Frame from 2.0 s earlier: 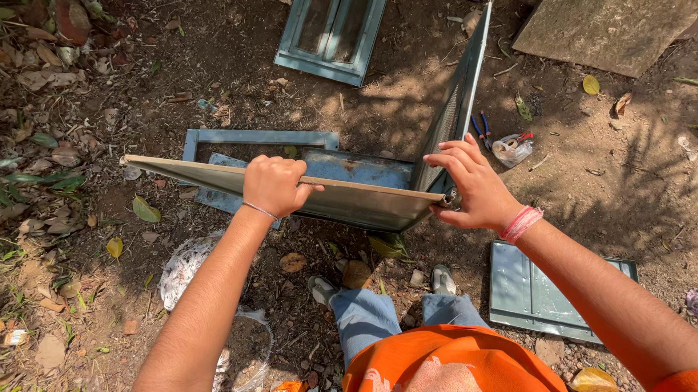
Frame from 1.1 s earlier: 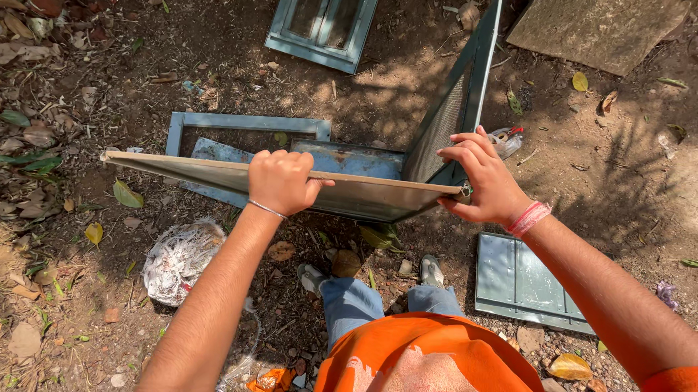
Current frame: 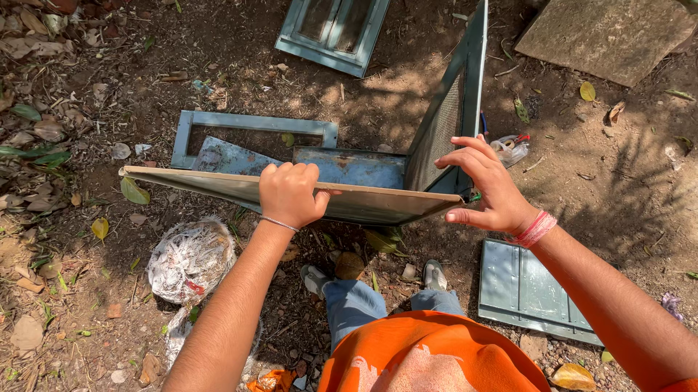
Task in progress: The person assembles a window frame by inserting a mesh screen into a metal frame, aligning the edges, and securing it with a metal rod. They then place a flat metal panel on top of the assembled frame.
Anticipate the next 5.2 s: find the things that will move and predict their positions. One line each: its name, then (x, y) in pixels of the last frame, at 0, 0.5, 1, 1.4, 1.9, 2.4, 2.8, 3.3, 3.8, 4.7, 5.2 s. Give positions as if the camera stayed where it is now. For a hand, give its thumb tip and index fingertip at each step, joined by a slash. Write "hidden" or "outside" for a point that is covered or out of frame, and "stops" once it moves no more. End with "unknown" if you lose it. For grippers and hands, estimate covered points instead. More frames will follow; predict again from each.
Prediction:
large flat metal panel: (333, 203) (332, 202) (316, 200) (284, 195) (273, 191) (296, 180) (339, 186) (317, 182) (307, 192) (296, 193) (297, 182)
teal metal frame with mesh screen: (445, 118) (433, 118) (433, 123) (408, 122) (398, 123) (408, 118) (434, 138) (419, 130) (435, 129) (424, 122) (424, 123)
left hand: (327, 187)/(308, 186) (336, 183)/(309, 182) (285, 180)/(263, 166) (208, 160)/(192, 149) (207, 165)/(201, 156) (204, 162)/(207, 153) (205, 170)/(208, 163) (201, 168)/(207, 160) (209, 176)/(204, 164) (206, 176)/(196, 167) (213, 164)/(198, 152)
right hand: (445, 220)/(440, 167) (411, 198)/(423, 151) (419, 187)/(431, 168) (416, 181)/(435, 128) (410, 183)/(452, 112) (454, 135)/(480, 116) (544, 150)/(535, 146) (480, 170)/(514, 165) (488, 167)/(510, 172) (470, 174)/(487, 171) (476, 177)/(495, 173)

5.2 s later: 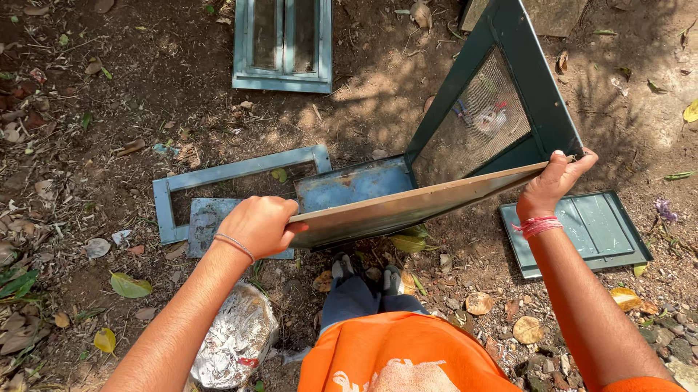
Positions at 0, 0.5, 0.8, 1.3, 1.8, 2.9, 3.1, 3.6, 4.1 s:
large flat metal panel: (393, 215) (397, 208) (386, 203) (420, 203) (347, 197) (358, 168) (365, 139) (402, 182) (364, 159)
teal metal frame with mesh screen: (482, 118) (484, 118) (483, 112) (482, 110) (481, 80) (429, 85) (449, 79) (435, 100) (422, 124)
left hand: (304, 226)/(283, 220) (311, 222)/(294, 220) (300, 206)/(288, 202) (407, 186)/(405, 183) (319, 161)/(298, 167) (312, 108)/(316, 71) (432, 176)/(449, 155) (423, 145)/(420, 140) (357, 110)/(353, 114)
right hand: (561, 154)/(576, 144) (573, 152)/(589, 144) (547, 145)/(573, 143) (577, 141)/(556, 144) (560, 136)/(548, 122) (433, 168)/(442, 165) (465, 165)/(468, 166) (435, 177)/(448, 177) (424, 197)/(447, 183)

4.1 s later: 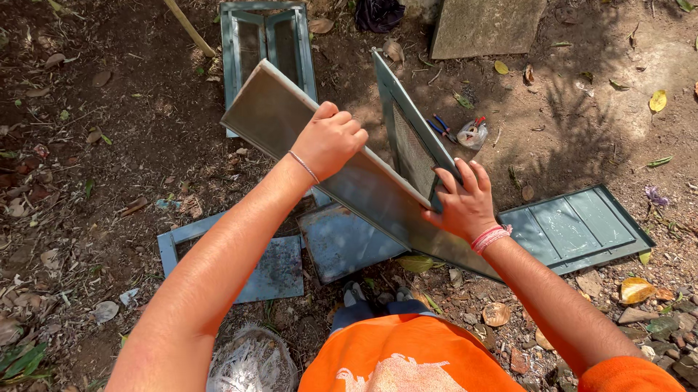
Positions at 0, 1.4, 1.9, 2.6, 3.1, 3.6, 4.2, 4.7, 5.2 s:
large flat metal panel: (365, 185) (395, 197) (349, 204) (346, 221) (360, 224) (349, 233) (341, 241) (331, 255) (334, 263)
teal metal frame with mesh screen: (412, 147) (436, 129) (431, 138) (429, 124) (425, 130) (421, 139) (415, 147) (405, 154) (407, 152)
left hand: (353, 142)/(350, 146) (364, 163)/(363, 163) (334, 181)/(336, 181) (329, 211)/(333, 208) (361, 222)/(365, 217) (407, 264)/(401, 252) (417, 292)/(421, 288) (402, 325)/(400, 316) (391, 325)/(392, 320)
right hand: (425, 213)/(444, 197) (470, 200)/(465, 175) (459, 192)/(460, 159) (479, 155)/(485, 124) (474, 159)/(479, 131) (456, 168)/(460, 138) (449, 179)/(451, 146) (440, 184)/(437, 152) (449, 176)/(452, 147)

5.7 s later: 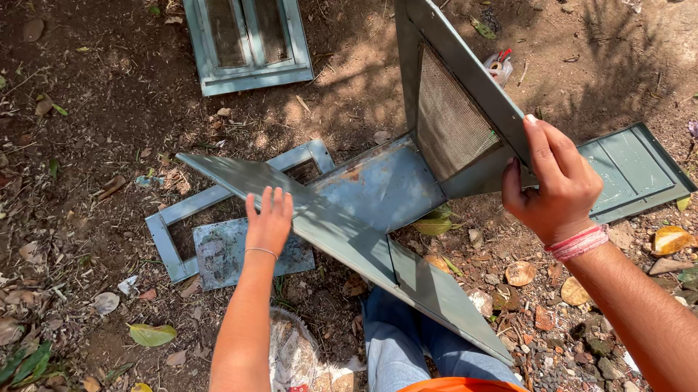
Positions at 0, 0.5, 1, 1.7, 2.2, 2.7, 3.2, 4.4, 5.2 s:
large flat metal panel: (354, 245) (341, 246) (324, 239) (282, 352) (371, 298) (434, 199) (441, 163) (459, 250) (495, 232)
teal metal frame with mesh screen: (453, 114) (438, 104) (441, 106) (488, 129) (535, 121) (571, 87) (478, 41) (562, 99) (574, 74)
left hand: (283, 212)/(286, 189) (233, 204)/(235, 218) (301, 253)/(305, 257) outside (461, 275)/(439, 280) (540, 217)/(510, 226) (570, 232)/(504, 212) (453, 225)/(417, 231) (493, 217)/(461, 205)
right hand: (518, 159)/(529, 118) (529, 150)/(542, 114) (515, 158)/(528, 115) (510, 168)/(553, 107) (540, 214)/(540, 147) (624, 230)/(554, 158) (552, 199)/(542, 181) (627, 212)/(589, 142) (646, 150)/(650, 114)

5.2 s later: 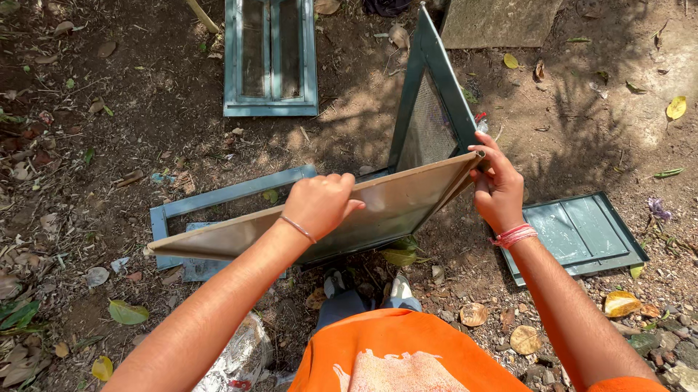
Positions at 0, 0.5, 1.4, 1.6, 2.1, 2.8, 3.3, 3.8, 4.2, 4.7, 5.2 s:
large flat metal panel: (365, 218) (363, 218) (357, 217) (352, 221) (349, 222) (353, 223) (373, 226) (399, 221) (399, 210) (431, 205) (376, 250)
teal metal frame with mesh screen: (429, 118) (425, 121) (426, 118) (421, 117) (416, 126) (419, 121) (423, 120) (414, 100) (417, 108) (446, 124) (443, 128)
left hand: (361, 204)/(338, 192) (333, 218)/(315, 219) (328, 213)/(307, 216) (321, 219)/(300, 222) (286, 224)/(259, 225) (279, 249)/(262, 255) (429, 194)/(410, 159) (442, 166)/(453, 142) (419, 161)/(404, 149) (438, 167)/(441, 160) (477, 214)/(487, 205)
right hand: (481, 177)/(474, 149) (468, 166)/(485, 137) (454, 167)/(466, 161) (449, 170)/(462, 165) (442, 173)/(456, 170) (443, 171)/(458, 171) (445, 173)/(456, 172) (446, 205)/(448, 191) (455, 198)/(454, 192) (479, 190)/(467, 176) (468, 197)/(469, 189)

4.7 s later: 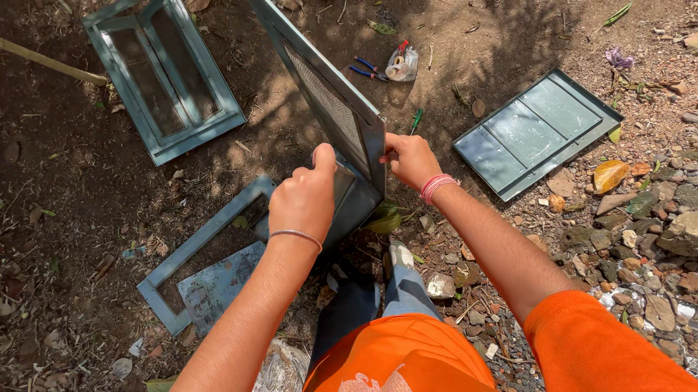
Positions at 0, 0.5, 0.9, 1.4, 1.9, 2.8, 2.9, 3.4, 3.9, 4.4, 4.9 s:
large flat metal panel: (333, 212) (291, 291) (255, 303) (254, 258) (249, 285) (242, 282) (242, 282) (311, 247) (312, 244) (291, 250) (300, 252)
teal metal frame with mesh screen: (327, 103) (327, 108) (311, 103) (309, 90) (300, 96) (279, 108) (274, 99) (291, 90) (292, 87) (306, 114) (321, 117)
left hand: (323, 168)/(320, 161) (387, 198)/(391, 186) (380, 178)/(365, 164) (363, 147)/(335, 132) (377, 158)/(346, 145) (372, 158)/(358, 146) (367, 159)/(353, 152) (375, 173)/(374, 136) (365, 169)/(378, 103) (257, 273)/(221, 288) (277, 273)/(243, 291)
right hand: (395, 156)/(376, 148) (388, 167)/(384, 160) (383, 165)/(380, 161) (383, 169)/(368, 146) (382, 162)/(358, 134) (380, 161)/(374, 152) (377, 159)/(374, 152) (377, 162)/(374, 157) (371, 162)/(372, 148) (371, 159)/(369, 140) (391, 148)/(384, 136)

